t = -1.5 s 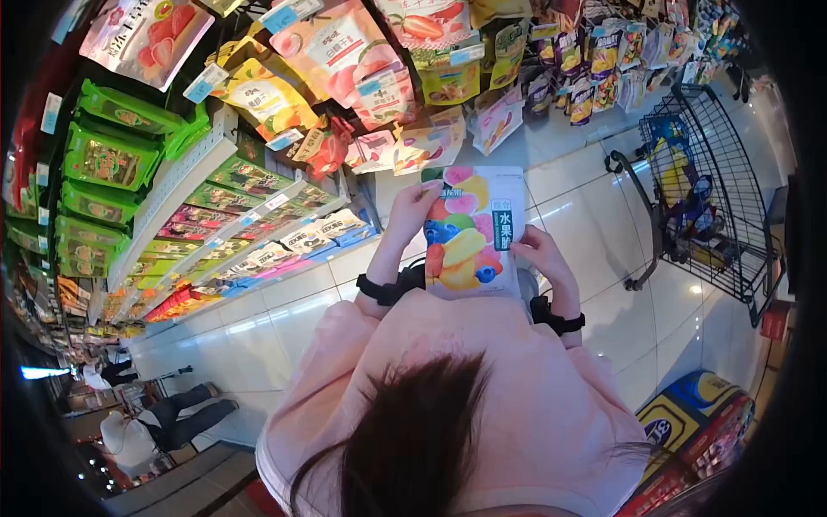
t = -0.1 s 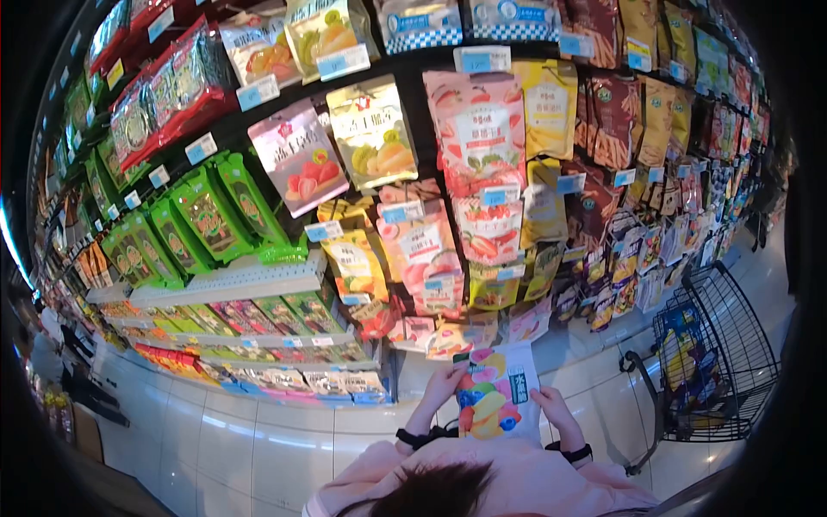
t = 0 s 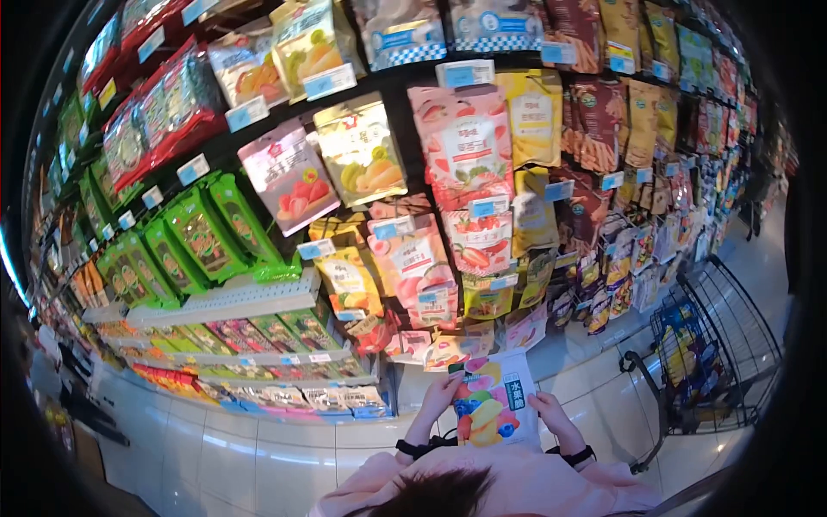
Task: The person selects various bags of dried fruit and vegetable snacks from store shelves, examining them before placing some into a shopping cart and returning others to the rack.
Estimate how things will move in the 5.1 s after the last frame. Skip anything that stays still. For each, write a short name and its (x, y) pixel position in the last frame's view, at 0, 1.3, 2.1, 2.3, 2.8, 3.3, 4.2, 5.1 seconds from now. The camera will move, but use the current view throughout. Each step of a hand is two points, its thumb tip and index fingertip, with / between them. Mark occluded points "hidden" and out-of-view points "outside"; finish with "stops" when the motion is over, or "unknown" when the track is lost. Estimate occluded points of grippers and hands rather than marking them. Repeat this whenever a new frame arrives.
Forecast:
white mixed fruit crisps bag: (494, 402) (554, 402) (639, 377) (659, 354) (677, 302) (682, 286) (688, 275) (646, 279)
black wire shopping cart: (708, 352) (708, 352) (708, 352) (708, 352) (708, 352) (721, 346) (735, 338) (704, 331)
left hand: (460, 376)/(463, 372) (534, 381)/(529, 382) (635, 368)/(631, 355) (655, 342)/(650, 329) (665, 272)/(664, 277) (670, 257)/(667, 259) (682, 265)/(679, 268) (640, 275)/(637, 278)
right hand: (529, 396)/(524, 403) (574, 424)/(576, 414) (664, 394)/(662, 388) (684, 370)/(683, 362) (701, 313)/(700, 308) (719, 327)/(730, 322) (739, 327)/(742, 335) (724, 335)/(725, 332)

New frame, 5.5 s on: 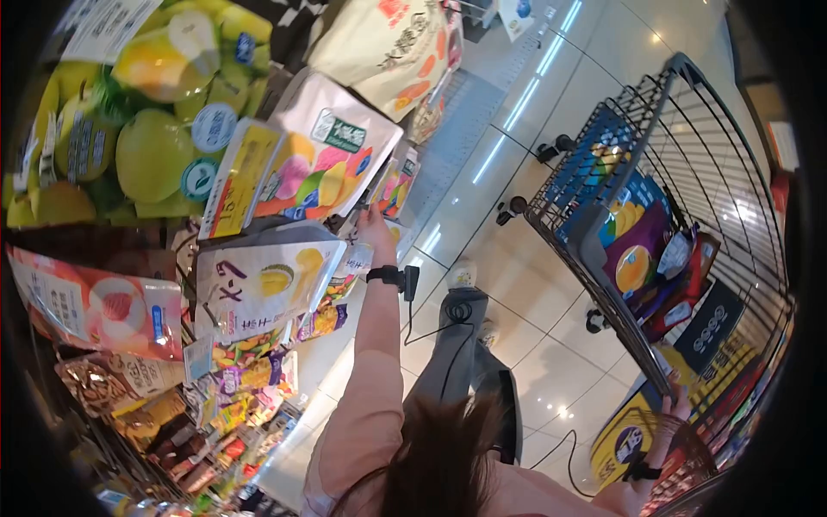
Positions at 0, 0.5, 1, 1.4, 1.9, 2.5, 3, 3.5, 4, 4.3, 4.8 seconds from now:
black wire shopping cart: (665, 246) (656, 240) (652, 241) (654, 234) (654, 239) (703, 279) (722, 302) (696, 295) stops
red crispy vegetable bag: (685, 291) (685, 291) (685, 291) (685, 291) (685, 291) (685, 291) (685, 291) (685, 291) (648, 272) (680, 275) (654, 160)
dark purple fruit crisps bag: (675, 258) (675, 258) (675, 258) (675, 258) (675, 258) (675, 258) (675, 258) (655, 244) (659, 260) stops
left hand: (374, 202)/(374, 208) (373, 203)/(376, 209) (367, 198)/(369, 197) (361, 201)/(365, 200) (363, 188)/(358, 190) (389, 252)/(380, 243) (463, 320)/(455, 294) (449, 405)/(435, 380) (468, 399)/(455, 375) (467, 403)/(451, 377) outside/(560, 496)
right hand: (670, 396)/(674, 384) (668, 399)/(672, 386) (665, 397)/(674, 388) (665, 395)/(675, 384) (665, 393)/(672, 388) (655, 410)/(665, 403) (715, 333)/(713, 332) (686, 289)/(694, 282) (699, 315)/(697, 317) (742, 351)/(738, 351) unknown

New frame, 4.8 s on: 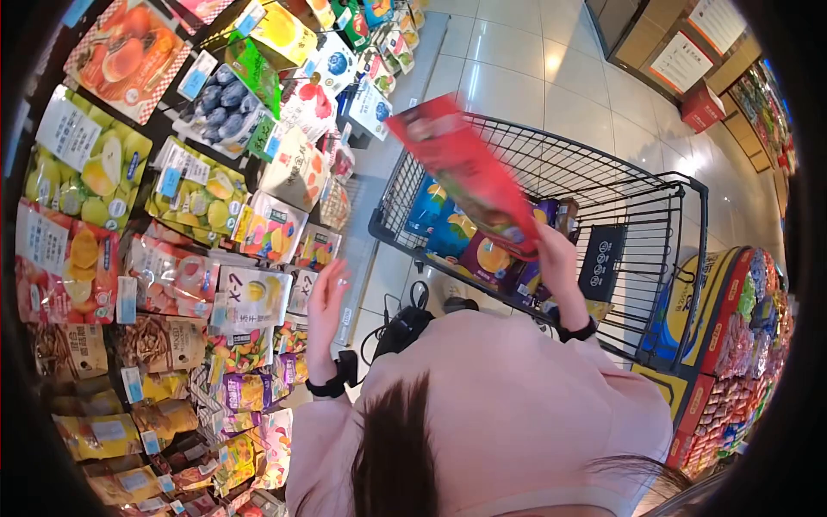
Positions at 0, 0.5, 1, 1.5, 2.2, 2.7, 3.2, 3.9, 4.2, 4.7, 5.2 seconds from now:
red crispy vegetable bag: (465, 174) (389, 289) (337, 270) (408, 215) (439, 216) stops
yellow snack sticks bag with green logo: (575, 310) (575, 310) (574, 311) (573, 318) (452, 293) (371, 323) (364, 333) (332, 341) (322, 361) (291, 390) (275, 405)
yellow banana chips bag: (457, 266) (457, 266) (457, 266) (457, 266) (457, 266) (457, 266) (463, 270) (370, 207) (258, 271) (227, 393) (217, 422)
left hand: (344, 283)/(338, 262) (340, 289)/(357, 289) (305, 287)/(315, 279) (396, 211)/(402, 207) (482, 272)/(486, 248) (360, 302)/(360, 292) (338, 336)/(341, 324) (282, 378)/(287, 364) (273, 404)/(270, 391) (255, 439)/(253, 432) (246, 452)/(243, 446)
right hand: (538, 239)/(533, 223) (438, 345)/(421, 327) (587, 304)/(593, 300) (590, 324)/(590, 323) (547, 281)/(542, 269) (482, 277)/(480, 267) (477, 276)/(475, 276) (391, 208)/(399, 203) (255, 267)/(252, 262) (208, 402)/(190, 386) (203, 434)/(192, 429)

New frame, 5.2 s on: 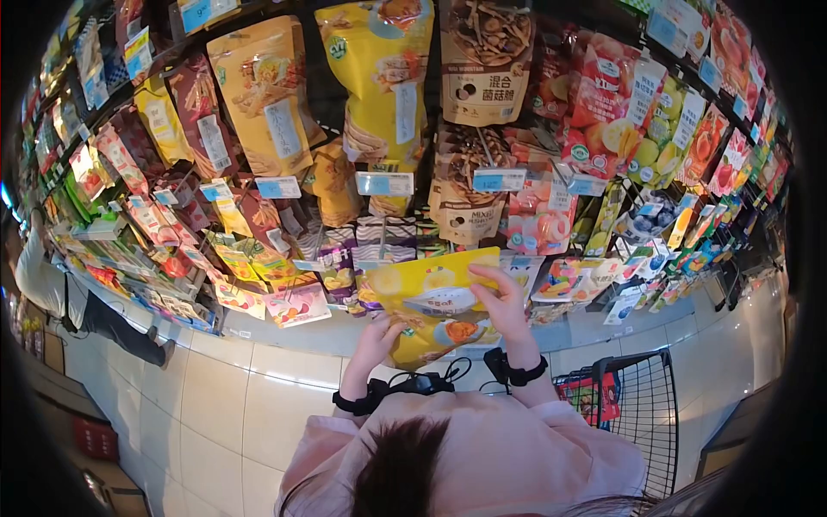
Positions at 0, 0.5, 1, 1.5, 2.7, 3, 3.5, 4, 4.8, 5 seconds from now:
yellow snack sticks bag with green logo: (439, 339) (450, 346) (429, 382) (318, 430) (205, 275) (203, 269) (200, 252) (208, 262) (293, 318) (321, 295)
yellow banana chips bag: (433, 284) (475, 296) (481, 367) (368, 443) (196, 223) (197, 222) (203, 204) (199, 198) (207, 204) (207, 204)
left hand: (403, 328)/(407, 321) (427, 318)/(432, 316) (426, 346)/(430, 347) (324, 409)/(329, 413) (193, 247)/(194, 255) (190, 243)/(191, 252) (177, 237)/(183, 238) (189, 240)/(194, 247) (259, 327)/(273, 304) (278, 328)/(289, 294)
right hand: (474, 288)/(470, 270) (505, 315)/(514, 295) (505, 401)/(548, 382) (360, 477)/(363, 470) (217, 254)/(222, 257) (220, 249)/(225, 251) (224, 217)/(232, 221) (227, 229)/(232, 223) (273, 354)/(311, 347) (297, 336)/(339, 326)

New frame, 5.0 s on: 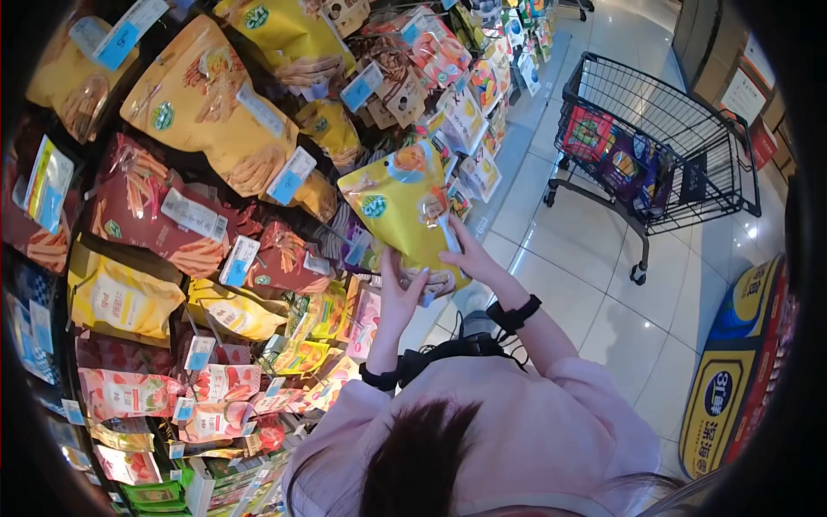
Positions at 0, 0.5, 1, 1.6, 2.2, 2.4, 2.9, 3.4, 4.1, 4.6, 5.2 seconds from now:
black wire shopping cart: (653, 149) (653, 149) (653, 149) (653, 149) (653, 149) (653, 149) (653, 149) (659, 136) (668, 91) (665, 64) (652, 35)
yellow snack sticks bag with green logo: (407, 217) (392, 157) (391, 148) (373, 141) (355, 130) (355, 130) (355, 130) hidden hidden hidden hidden
left hand: (421, 272)/(392, 242) (353, 131)/(351, 128) (352, 123)/(353, 124) (324, 125)/(324, 126) (332, 145)/(313, 146) (386, 141)/(373, 144) (545, 100)/(539, 93) (605, 108)/(601, 91) (621, 69)/(618, 65) (627, 47)/(623, 41) (617, 23)/(615, 17)
right hand: (439, 256)/(445, 215) (425, 178)/(426, 152) (425, 166)/(424, 144) (402, 132)/(403, 117) (546, 130)/(540, 130) (630, 160)/(629, 159) (689, 171)/(701, 152) (691, 165)/(695, 166) (697, 111)/(698, 110) (692, 82)/(693, 82) (677, 48)/(677, 49)

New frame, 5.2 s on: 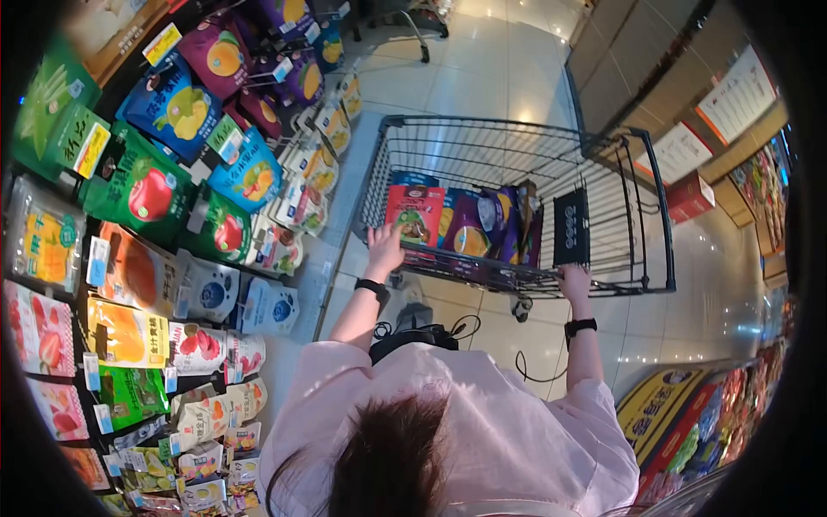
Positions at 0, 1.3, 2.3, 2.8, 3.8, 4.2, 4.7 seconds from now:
black wire shopping cart: (510, 207) (471, 98) (445, 69) (480, 21) stops
red crispy vegetable bag: (413, 216) (413, 216) (416, 120) (402, 43) hidden hidden hidden
left hand: (400, 249)/(400, 225) (410, 159)/(409, 154) (406, 142)/(410, 131) (390, 79)/(381, 78) unknown
right hand: (558, 277)/(560, 273) (455, 149)/(449, 150) (427, 121)/(429, 118) (436, 53)/(437, 43) (418, 49)/(406, 54) (433, 51)/(426, 55) (443, 62)/(438, 67)

